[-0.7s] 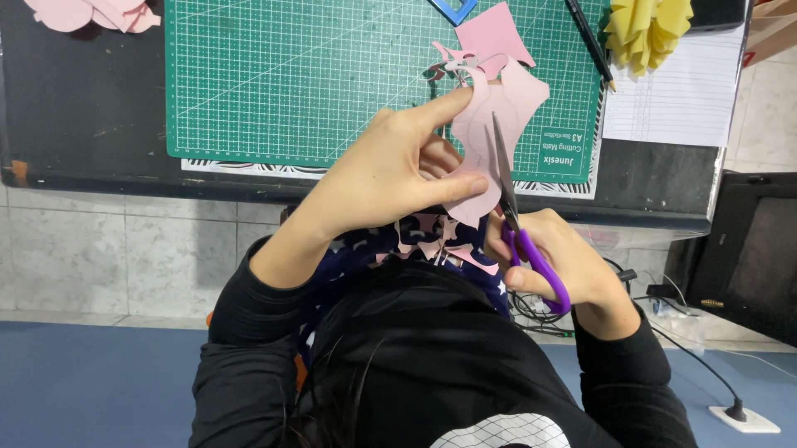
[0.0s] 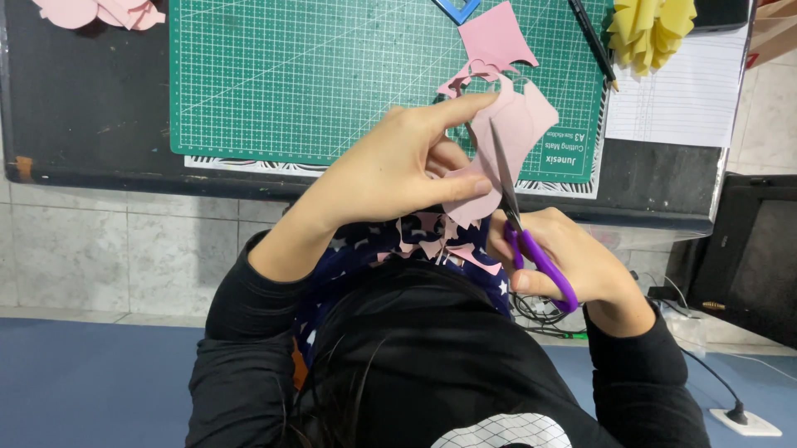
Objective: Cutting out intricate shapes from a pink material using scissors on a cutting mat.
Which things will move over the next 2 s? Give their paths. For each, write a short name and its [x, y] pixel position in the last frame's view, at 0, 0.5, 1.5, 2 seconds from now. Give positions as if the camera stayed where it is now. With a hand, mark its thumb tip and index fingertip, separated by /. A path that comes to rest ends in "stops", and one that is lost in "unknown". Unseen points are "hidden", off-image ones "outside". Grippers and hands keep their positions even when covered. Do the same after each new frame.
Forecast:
left hand: [483, 189]/[496, 98] [483, 193]/[502, 98] [484, 176]/[498, 95] [486, 187]/[500, 82]
right hand: [509, 292]/[519, 265] [504, 285]/[524, 261] [497, 279]/[508, 267] [482, 270]/[471, 257]

